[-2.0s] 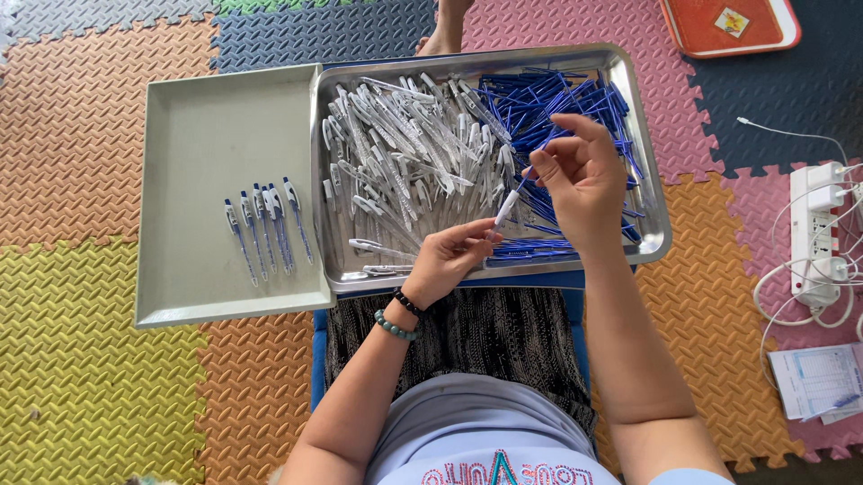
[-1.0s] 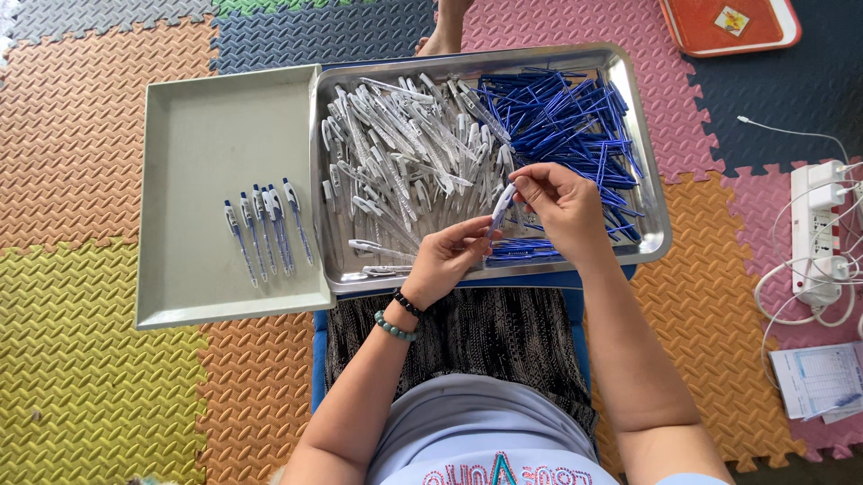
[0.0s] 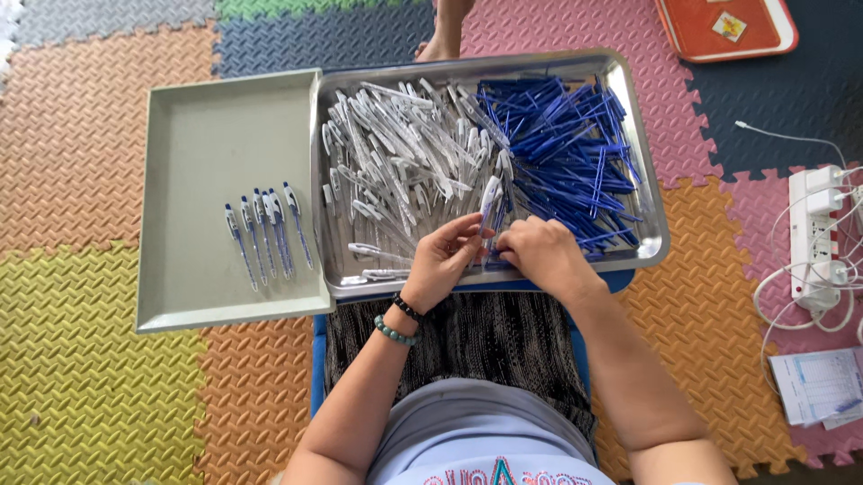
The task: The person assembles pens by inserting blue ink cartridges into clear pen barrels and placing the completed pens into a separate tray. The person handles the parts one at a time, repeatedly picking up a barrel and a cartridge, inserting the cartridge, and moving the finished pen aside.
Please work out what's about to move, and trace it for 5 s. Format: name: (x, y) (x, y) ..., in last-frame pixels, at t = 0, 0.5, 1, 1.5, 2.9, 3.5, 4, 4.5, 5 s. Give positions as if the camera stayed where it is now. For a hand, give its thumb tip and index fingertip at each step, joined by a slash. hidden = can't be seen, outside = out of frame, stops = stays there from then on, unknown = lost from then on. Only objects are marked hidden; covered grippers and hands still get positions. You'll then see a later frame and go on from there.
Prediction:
short blue pen plunger: hidden (513, 215) (488, 238) (546, 181) (533, 185) (520, 188) (515, 192) stops
right hand: (501, 257)/(508, 251) (513, 222)/(516, 218) (489, 256)/(488, 225) (546, 184)/(552, 175) (535, 184)/(535, 166) (520, 188)/(517, 170) (520, 190)/(511, 180) (517, 193)/(511, 188) (518, 193)/(514, 191)

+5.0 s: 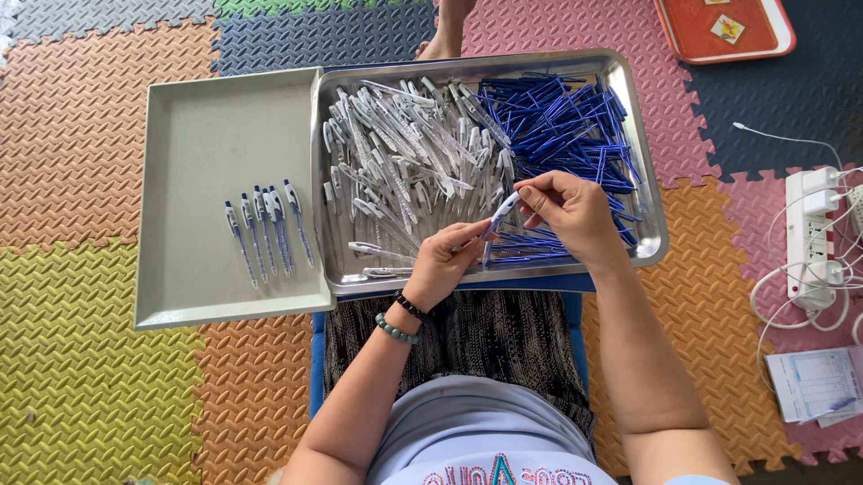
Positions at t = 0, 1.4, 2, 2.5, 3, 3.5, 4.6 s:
clear pen barrel with white clip: (498, 217) (501, 217) (502, 217) (502, 217) (445, 199) (248, 227) (249, 232)
left hand: (485, 241)/(489, 220) (486, 243)/(492, 222) (486, 242)/(492, 222) (488, 242)/(494, 221) (452, 232)/(450, 209) (262, 240)/(246, 222) (508, 222)/(519, 197)
right hand: (521, 190)/(516, 189) (524, 191)/(526, 198) (532, 191)/(521, 192) (532, 187)/(523, 186) (538, 199)/(537, 201) (529, 221)/(529, 219) (524, 230)/(529, 224)

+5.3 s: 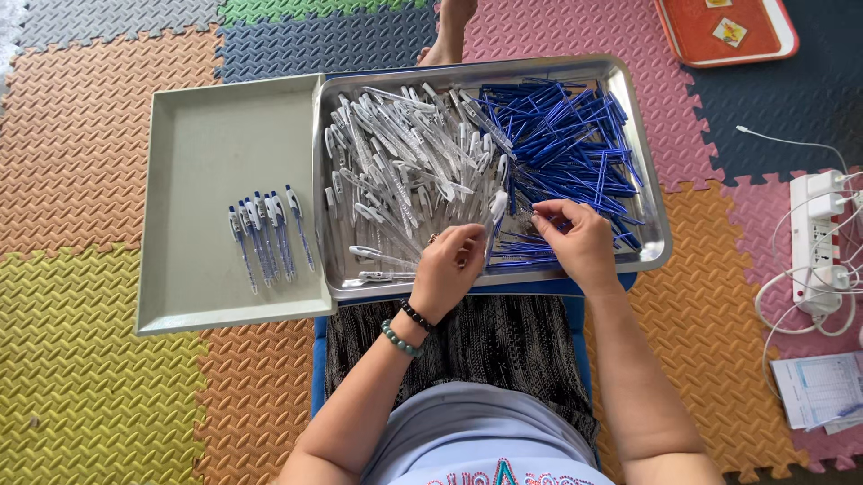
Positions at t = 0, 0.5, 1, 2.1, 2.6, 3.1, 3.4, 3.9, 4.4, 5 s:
clear pen barrel with white clip: (492, 222) (478, 211) (484, 212) (502, 221) (472, 201) (456, 205) (461, 203) (460, 201) (458, 203) (465, 203)
small metal spring: (533, 212) (513, 220) (494, 228) (518, 198) hidden hidden hidden hidden hidden hidden
left hand: (481, 246)/(484, 228) (482, 239)/(477, 223) (488, 242)/(479, 226) (487, 246)/(488, 232) (469, 234)/(471, 211) (455, 228)/(445, 192) (456, 228)/(468, 211) (462, 231)/(470, 219) (459, 230)/(450, 204) (465, 234)/(461, 207)
right hand: (534, 218)/(535, 212) (516, 216)/(510, 206) (495, 228)/(494, 209) (516, 194)/(526, 191) (526, 242)/(530, 240) (516, 247)/(513, 241) (490, 257)/(490, 249) (480, 250)/(484, 246) (483, 246)/(485, 243) (485, 239)/(493, 237)

